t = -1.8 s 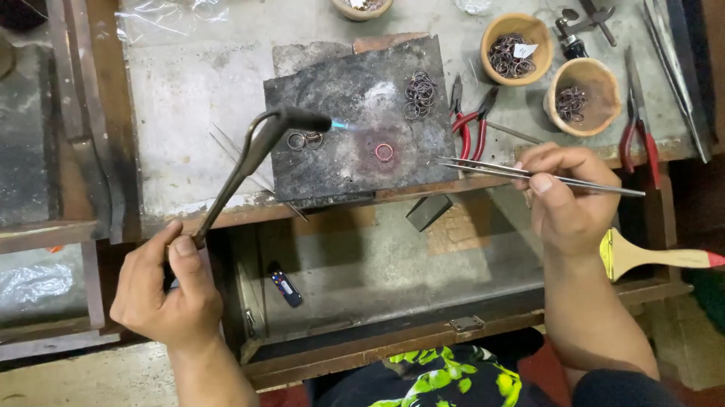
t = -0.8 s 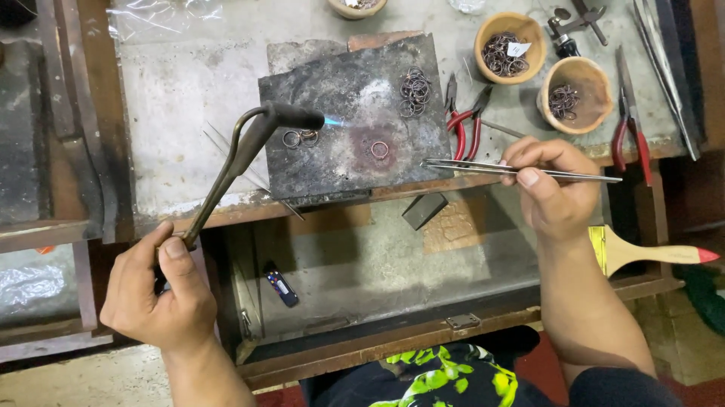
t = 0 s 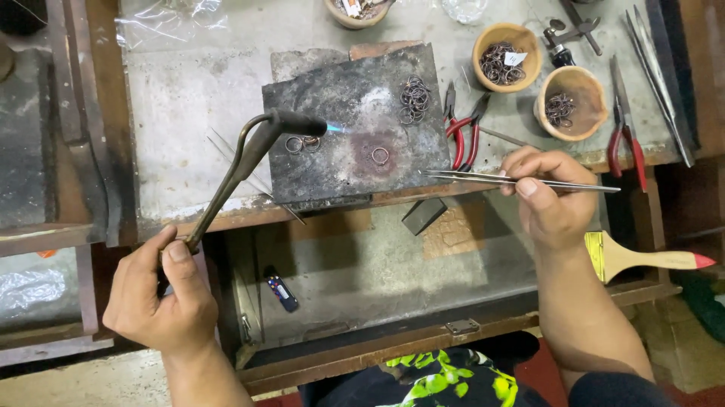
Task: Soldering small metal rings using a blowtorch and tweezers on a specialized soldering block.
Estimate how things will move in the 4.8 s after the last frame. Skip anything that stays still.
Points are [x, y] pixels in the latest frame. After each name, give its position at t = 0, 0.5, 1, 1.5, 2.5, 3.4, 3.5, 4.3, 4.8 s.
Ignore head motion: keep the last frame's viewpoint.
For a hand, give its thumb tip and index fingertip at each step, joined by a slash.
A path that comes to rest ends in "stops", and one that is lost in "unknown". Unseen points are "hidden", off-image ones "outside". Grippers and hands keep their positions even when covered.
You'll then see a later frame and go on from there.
gas blowtorch: [236, 175] [238, 176] [264, 183] [265, 186] [267, 195] [270, 193] [273, 197] [287, 198] [285, 197]
long steel tweezers: [523, 182] [523, 197] [492, 182] [486, 205] [487, 190] [478, 189] stops
left hand: [168, 243]/[171, 230] [171, 242]/[173, 229] [183, 242]/[185, 231] [185, 244]/[185, 231] [186, 246]/[187, 233] [192, 244]/[191, 231] [193, 245]/[191, 232] [205, 242]/[205, 230] [204, 242]/[202, 230]
right hand: [522, 183]/[516, 177] [512, 194]/[507, 194] [493, 180]/[486, 172] [475, 208]/[474, 196] [488, 189]/[480, 181] [479, 189]/[473, 182] stops

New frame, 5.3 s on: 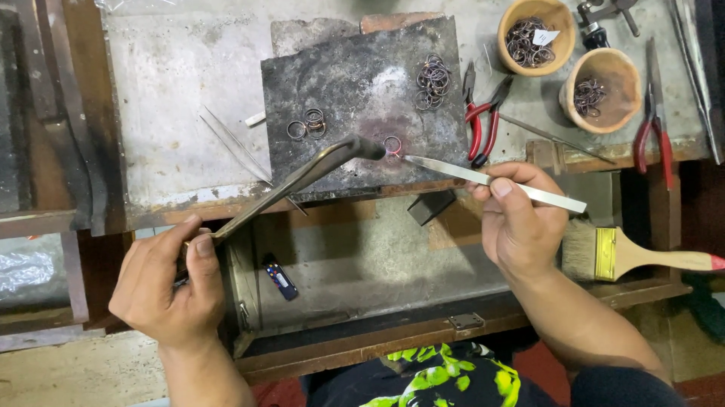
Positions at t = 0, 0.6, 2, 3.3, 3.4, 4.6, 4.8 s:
gas blowtorch: [284, 188] [288, 187] [299, 185] [300, 184] [296, 183] [289, 187] [274, 186]
left hand: [196, 237]/[195, 222] [202, 236]/[200, 221] [213, 233]/[210, 219] [214, 232]/[212, 218] [211, 232]/[208, 218] [211, 239]/[200, 225] [197, 241]/[188, 227]
right hand: [499, 182]/[491, 174] [497, 181]/[490, 171] [496, 180]/[490, 170] [511, 179]/[500, 169] [511, 179]/[498, 169] [524, 184]/[513, 175] [524, 184]/[512, 175]

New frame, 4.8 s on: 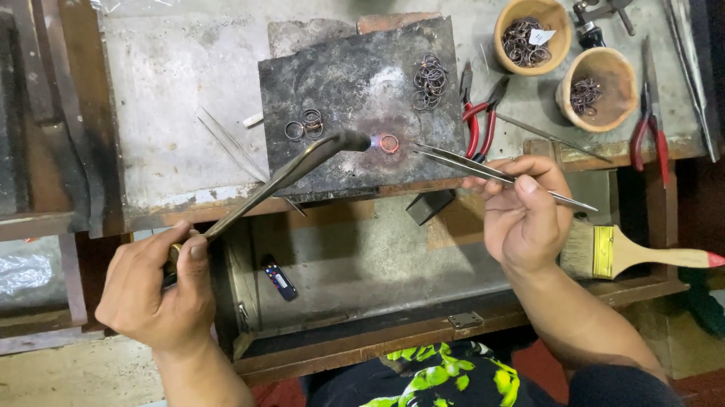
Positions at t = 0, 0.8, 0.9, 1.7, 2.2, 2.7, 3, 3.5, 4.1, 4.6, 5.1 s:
gas blowtorch: [272, 187] [285, 189] [282, 190] [283, 188] [293, 189] [294, 189] [291, 190] [292, 189] [247, 167] [192, 155] [194, 157]
long steel tweezers: [505, 177] [504, 177] [504, 177] [502, 178] [500, 189] [501, 188] [501, 188] [500, 187] [507, 182] [517, 150] [510, 144]
left hand: [194, 242]/[185, 228] [210, 240]/[194, 229] [206, 243]/[192, 229] [197, 243]/[195, 220] [204, 241]/[202, 221] [213, 241]/[204, 225] [208, 241]/[202, 225] [205, 240]/[203, 222] [171, 238]/[168, 221] [129, 246]/[131, 226] [129, 246]/[131, 226]
right hand: [521, 183]/[510, 174] [522, 184]/[510, 174] [520, 183]/[508, 174] [516, 184]/[506, 175] [507, 198]/[503, 184] [507, 195]/[503, 184] [509, 195]/[503, 184] [509, 196]/[503, 183] [515, 187]/[509, 178] [506, 144]/[504, 136] [496, 142]/[492, 134]

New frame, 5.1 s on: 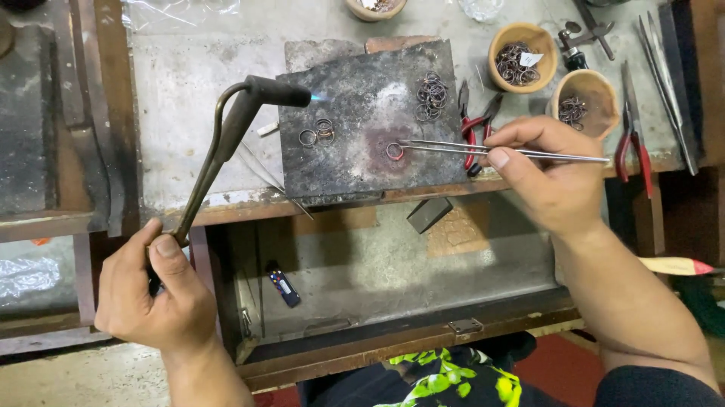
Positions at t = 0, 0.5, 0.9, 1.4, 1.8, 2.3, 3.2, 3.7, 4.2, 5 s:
gas blowtorch: [215, 159] [218, 160] [222, 161] [292, 193] [307, 195] [308, 196] [261, 170] [257, 170] [246, 169] [167, 150]
long steel tweezers: [505, 151] [504, 152] [496, 153] [528, 195] [520, 208] [517, 200] [526, 180] [549, 182] [542, 164] [433, 161]
small metal ring: [394, 151] [394, 148] [395, 145] [417, 166] [407, 173] [405, 175] [422, 163] [446, 121] hidden hidden
left hand: [154, 239]/[153, 223] [158, 240]/[156, 223] [161, 237]/[160, 223] [214, 243]/[209, 227] [229, 240]/[225, 225] [232, 240]/[227, 225] [193, 236]/[188, 220] [191, 237]/[185, 221] [180, 238]/[176, 222] [123, 246]/[125, 229]
right hand: [493, 150]/[489, 142] [498, 142]/[492, 140] [501, 146]/[491, 146] [540, 192]/[528, 182] [531, 205]/[521, 194] [531, 197]/[516, 188] [543, 171]/[528, 170] [552, 173]/[544, 166] [551, 160]/[541, 145] [423, 162]/[423, 145]

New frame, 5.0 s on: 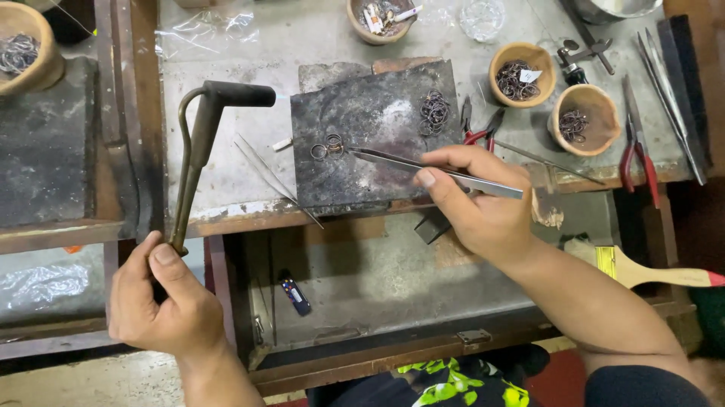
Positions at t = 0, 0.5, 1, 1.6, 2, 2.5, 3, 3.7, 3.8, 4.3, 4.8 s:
gas blowtorch: [193, 164] [205, 165] [229, 169] [313, 196] [310, 190] [322, 197] [308, 191] [300, 191] [300, 191] [299, 189] [280, 184]
long steel tweezers: [436, 172] [456, 181] [494, 176] [536, 206] [517, 202] [499, 233] [525, 208] [514, 170] [513, 168] [525, 177] [559, 149]
small metal ring: [334, 141] [359, 148] [388, 163] [417, 171] [417, 171] [419, 175] [420, 175] [423, 168] [423, 168] [419, 174] [419, 174]
left hand: [152, 251]/[154, 236] [157, 248]/[159, 235] [173, 244]/[173, 231] [244, 241]/[239, 229] [243, 238]/[240, 228] [252, 241]/[247, 229] [238, 240]/[233, 228] [232, 240]/[229, 229] [231, 239]/[228, 228] [230, 239]/[228, 228] [220, 242]/[217, 229]
right hand: [427, 173]/[427, 158] [445, 180]/[443, 169] [487, 172]/[477, 166] [530, 200]/[527, 190] [504, 200]/[506, 187] [490, 247]/[497, 234] [523, 207]/[521, 194] [522, 162]/[515, 163] [519, 161]/[513, 162] [521, 179]/[515, 168] [554, 144]/[551, 136]

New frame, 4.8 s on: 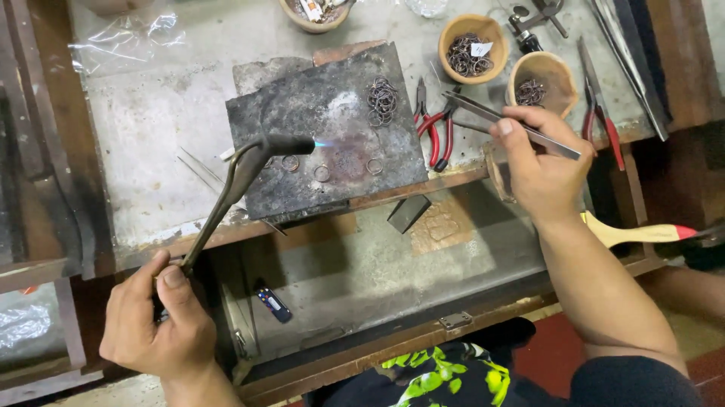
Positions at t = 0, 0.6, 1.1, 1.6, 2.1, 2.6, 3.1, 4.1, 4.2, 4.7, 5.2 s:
gas blowtorch: [227, 197] [221, 198] [226, 199] [245, 200] [220, 198] [216, 201] [269, 211] [282, 203] [275, 202] [244, 202] [260, 215]
long steel tweezers: [512, 124] [514, 98] [553, 85] [479, 160] [477, 159] [451, 175] [480, 162] [471, 189] [471, 187] [468, 177] [482, 176]
thin solder wire: hidden hidden [439, 99] [391, 172] [389, 168] [392, 171] [428, 185] [423, 212] [423, 210] [413, 195] [434, 200]
left hand: [165, 270]/[163, 254] [160, 268]/[160, 254] [163, 269]/[160, 253] [176, 267]/[174, 254] [154, 273]/[155, 256] [153, 274]/[151, 258] [188, 271]/[184, 256] [217, 262]/[202, 253] [205, 262]/[196, 252] [175, 270]/[171, 256] [178, 275]/[176, 259]
right hand: [506, 120]/[503, 112] [503, 99]/[500, 98] [546, 74]/[538, 78] [484, 154]/[475, 151] [477, 155]/[472, 146] [445, 176]/[444, 165] [490, 156]/[481, 152] [478, 194]/[475, 183] [479, 189]/[474, 181] [472, 179]/[468, 171] [491, 180]/[486, 173]

